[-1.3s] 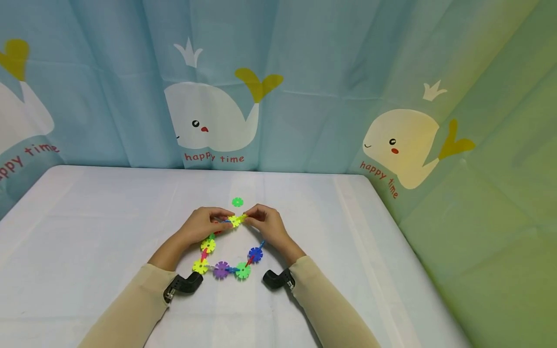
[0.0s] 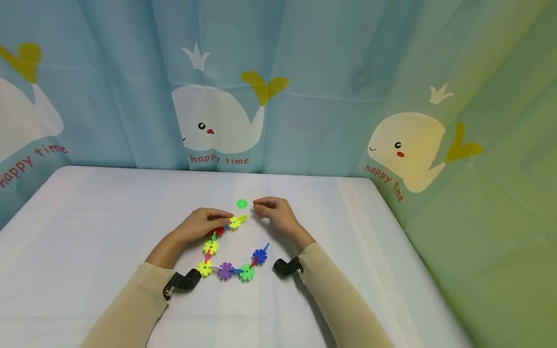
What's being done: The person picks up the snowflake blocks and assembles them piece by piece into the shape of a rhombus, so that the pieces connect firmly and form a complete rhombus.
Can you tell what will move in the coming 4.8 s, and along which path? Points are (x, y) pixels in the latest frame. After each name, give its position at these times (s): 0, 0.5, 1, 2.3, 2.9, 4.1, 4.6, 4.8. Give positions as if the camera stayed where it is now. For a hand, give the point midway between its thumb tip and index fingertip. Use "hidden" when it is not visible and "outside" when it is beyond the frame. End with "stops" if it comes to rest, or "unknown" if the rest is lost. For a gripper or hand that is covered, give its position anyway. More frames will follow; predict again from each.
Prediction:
green snowflake block: (242, 204) (243, 204) (242, 204) (251, 210) (252, 211) (249, 214) stops
left hand: (242, 219) (234, 217) (227, 214) (234, 216) (240, 217) (246, 214) stops
right hand: (264, 206) (258, 200) (253, 203) (262, 208) (264, 209) (260, 212) stops

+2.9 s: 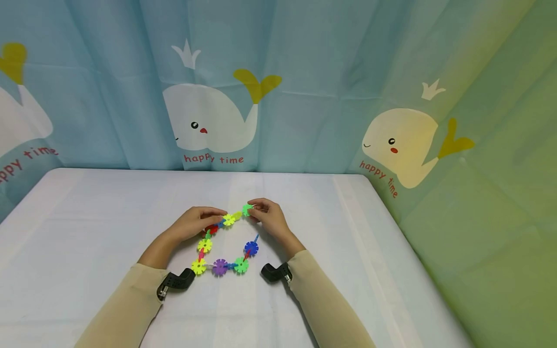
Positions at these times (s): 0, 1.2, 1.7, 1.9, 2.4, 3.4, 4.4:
right hand: (259, 208) (255, 211) (255, 210) (255, 212) (253, 212) (252, 213) (269, 233)

